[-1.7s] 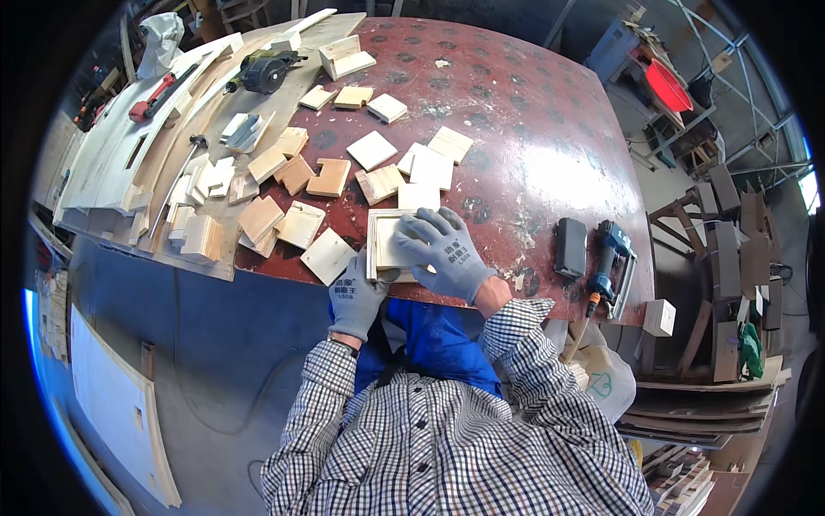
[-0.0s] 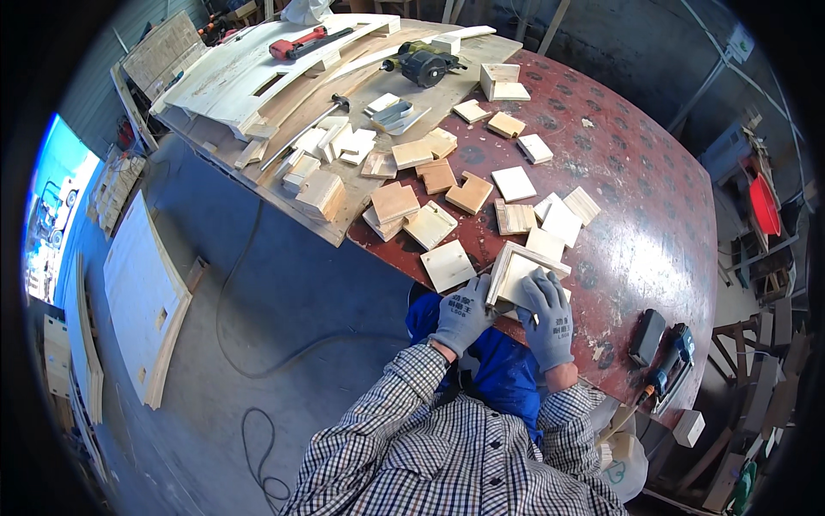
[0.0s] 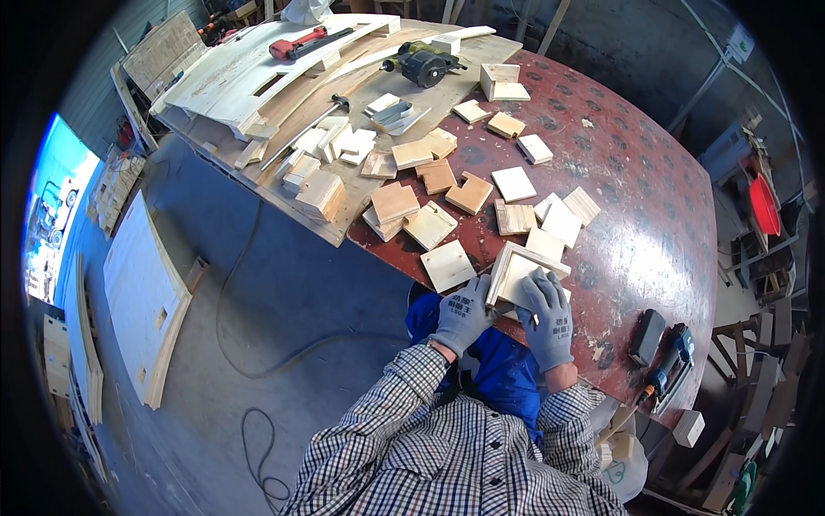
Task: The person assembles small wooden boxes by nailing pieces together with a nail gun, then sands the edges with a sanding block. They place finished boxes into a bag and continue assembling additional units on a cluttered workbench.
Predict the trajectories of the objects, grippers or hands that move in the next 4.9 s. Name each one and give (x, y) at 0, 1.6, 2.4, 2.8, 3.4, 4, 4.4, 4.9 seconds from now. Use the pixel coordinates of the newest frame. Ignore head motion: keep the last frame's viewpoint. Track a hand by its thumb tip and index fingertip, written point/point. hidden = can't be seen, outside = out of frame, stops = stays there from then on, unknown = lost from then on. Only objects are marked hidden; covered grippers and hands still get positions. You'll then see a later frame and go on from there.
stack of plywood squares: (521, 281) (520, 285) (548, 301) (561, 305) (549, 304) (554, 315) stops
left hand: (505, 304)/(488, 279) (499, 306)/(486, 279) (500, 309)/(486, 273) (484, 315)/(470, 278) (548, 322)/(536, 279) stops
right hand: (522, 306)/(528, 280) (532, 295)/(528, 300) (550, 308)/(557, 296) (558, 326)/(581, 286) (542, 326)/(565, 289) (592, 326)/(583, 298) (586, 321)/(568, 300) (579, 324)/(568, 299)

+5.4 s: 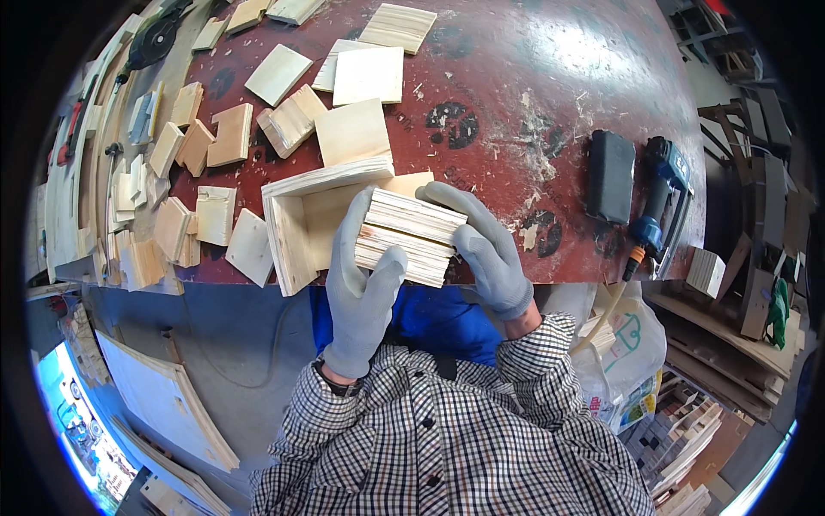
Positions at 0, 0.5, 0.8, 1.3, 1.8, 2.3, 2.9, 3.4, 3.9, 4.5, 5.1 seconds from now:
stack of plywood squares: (409, 237) (411, 236) (412, 234) (414, 231) (415, 232) (417, 228) (432, 212) (446, 200) (450, 200) (433, 207) (435, 204)
left hand: (397, 249)/(362, 195) (400, 250)/(365, 196) (402, 251)/(366, 194) (405, 253)/(369, 195) (404, 252)/(371, 196) (408, 249)/(374, 193) (430, 235)/(392, 183) (435, 229)/(402, 176) (444, 220)/(409, 167) (437, 224)/(408, 173) (437, 223)/(410, 172)
right hand: (458, 231)/(431, 191) (446, 248)/(430, 194) (448, 240)/(428, 194) (450, 231)/(432, 188) (453, 227)/(432, 184) (458, 232)/(433, 187) (465, 223)/(435, 168) (487, 185)/(471, 166) (491, 185)/(467, 155) (454, 259)/(449, 161) (457, 236)/(448, 158)

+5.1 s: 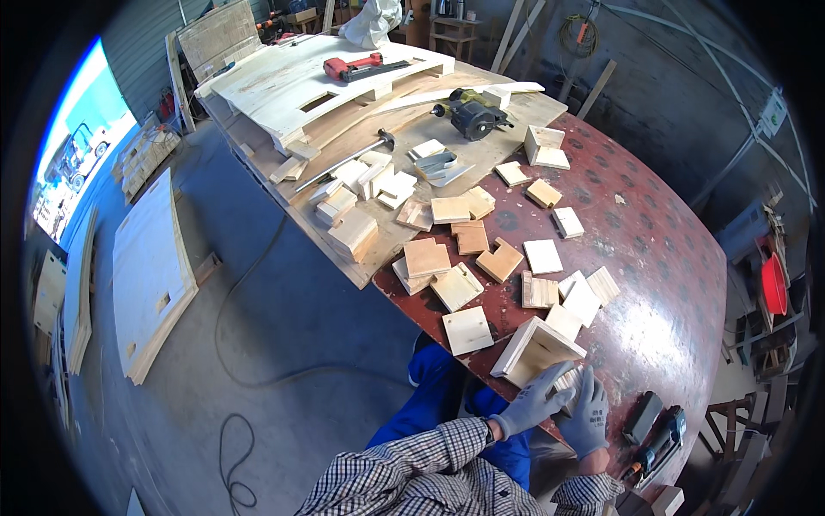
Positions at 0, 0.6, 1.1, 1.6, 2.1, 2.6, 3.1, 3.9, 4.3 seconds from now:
left hand: (568, 394)/(569, 363) (571, 395)/(571, 363) (568, 394)/(570, 364) (567, 395)/(568, 364) (566, 396)/(565, 364) (566, 394)/(565, 363) (476, 296)/(470, 245) (422, 283)/(409, 234) (416, 282)/(410, 236)

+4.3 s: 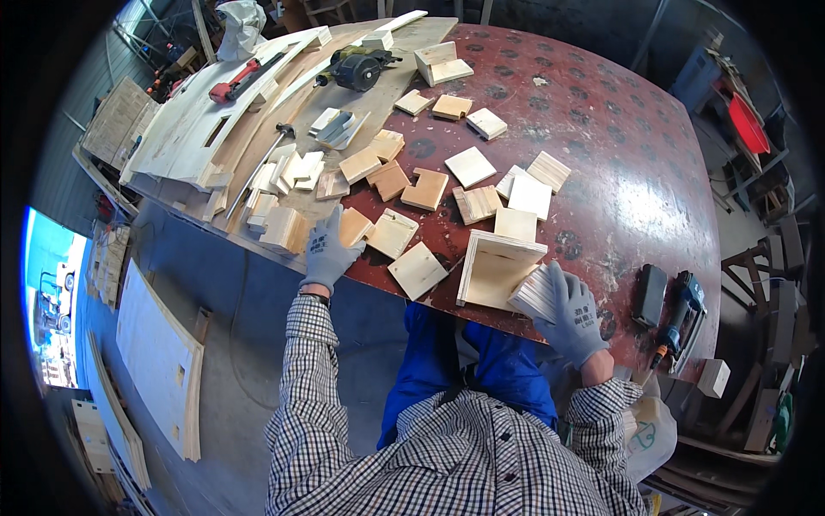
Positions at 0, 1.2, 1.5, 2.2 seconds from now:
pale wood block with dark knot: (392, 233) (397, 229) (418, 214) (351, 230)
left hand: (360, 246)/(336, 206) (413, 240)/(393, 199) (429, 232)/(412, 187) (359, 240)/(334, 194)

